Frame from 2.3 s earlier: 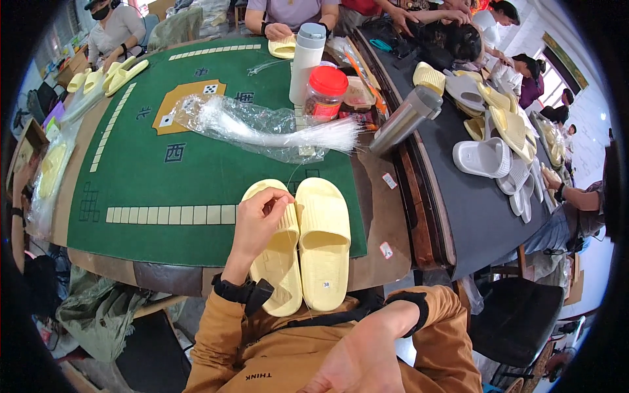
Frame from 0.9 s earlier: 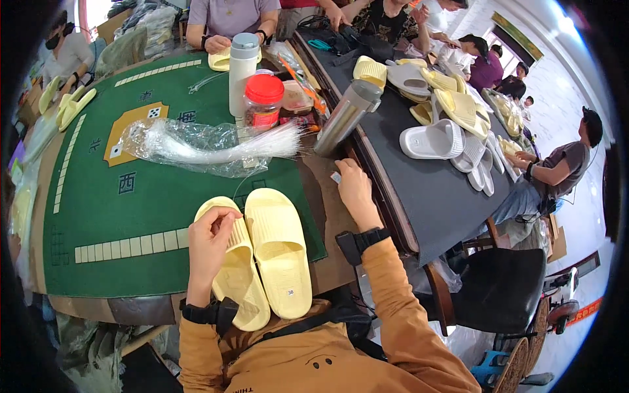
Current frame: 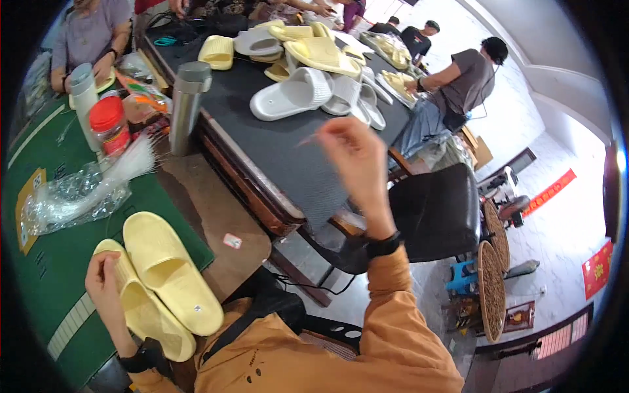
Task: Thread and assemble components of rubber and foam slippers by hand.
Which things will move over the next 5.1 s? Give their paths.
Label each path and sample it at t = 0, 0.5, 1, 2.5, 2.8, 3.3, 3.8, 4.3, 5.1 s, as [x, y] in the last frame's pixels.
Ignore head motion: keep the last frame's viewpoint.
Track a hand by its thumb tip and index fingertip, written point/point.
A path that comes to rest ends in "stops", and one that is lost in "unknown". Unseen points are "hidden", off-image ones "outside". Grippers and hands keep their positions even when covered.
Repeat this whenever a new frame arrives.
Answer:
small white paper label: [306, 141] [358, 205] hidden hidden hidden hidden hidden hidden hidden
left hand: [107, 257]/[114, 258] [109, 258]/[115, 262] [106, 258]/[111, 261] [99, 268]/[101, 238] [101, 263]/[97, 236] [112, 257]/[108, 238] [112, 258]/[110, 239] [114, 258]/[108, 237] [118, 257]/[112, 237]
right hand: [320, 137]/[323, 132] [365, 201]/[365, 202] [357, 202]/[354, 201] [127, 279]/[116, 255] [129, 267]/[117, 258] [134, 251]/[132, 248] [137, 257]/[129, 252] [136, 269]/[130, 265] [136, 271]/[132, 266]

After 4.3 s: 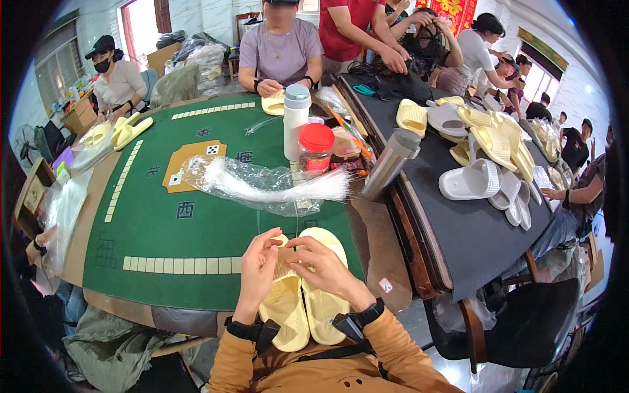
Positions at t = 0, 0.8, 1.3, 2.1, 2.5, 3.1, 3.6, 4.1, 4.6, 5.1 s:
thin clear plastic loop fastener: [279, 234] [287, 231] [288, 231] [286, 230] [284, 238] [282, 249] [284, 243] [305, 238] [306, 232] [291, 234]
left hand: [276, 248]/[280, 231] [281, 250]/[284, 233] [281, 250]/[285, 235] [280, 250]/[282, 230] [279, 248]/[276, 223] [281, 246]/[287, 232] [283, 246]/[289, 234] [291, 246]/[286, 218] [288, 249]/[291, 230] [295, 266]/[306, 253]

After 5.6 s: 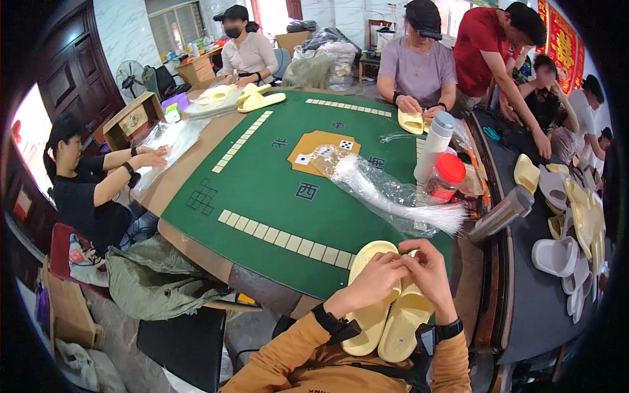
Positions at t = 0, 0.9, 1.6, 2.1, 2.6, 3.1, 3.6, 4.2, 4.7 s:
thin clear plastic loop fastener: [404, 254] [399, 253] [400, 240] [389, 242] [396, 241] [396, 242] [398, 241] stops
left hand: [389, 282]/[408, 270] [392, 270]/[396, 262] [378, 256]/[388, 252] [375, 256]/[387, 241] stops
right hand: [403, 259]/[401, 247] [401, 257]/[400, 253] [408, 247]/[407, 232] [398, 252]/[393, 249] [402, 251]/[398, 247] [403, 251]/[399, 247] stops

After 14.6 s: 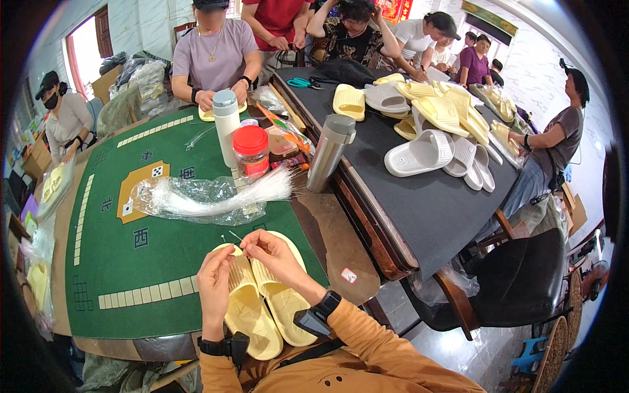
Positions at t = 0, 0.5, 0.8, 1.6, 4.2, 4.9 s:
thin clear plastic loop fastener: [238, 241] [238, 240] [237, 241] [239, 241] [256, 244] [252, 245]

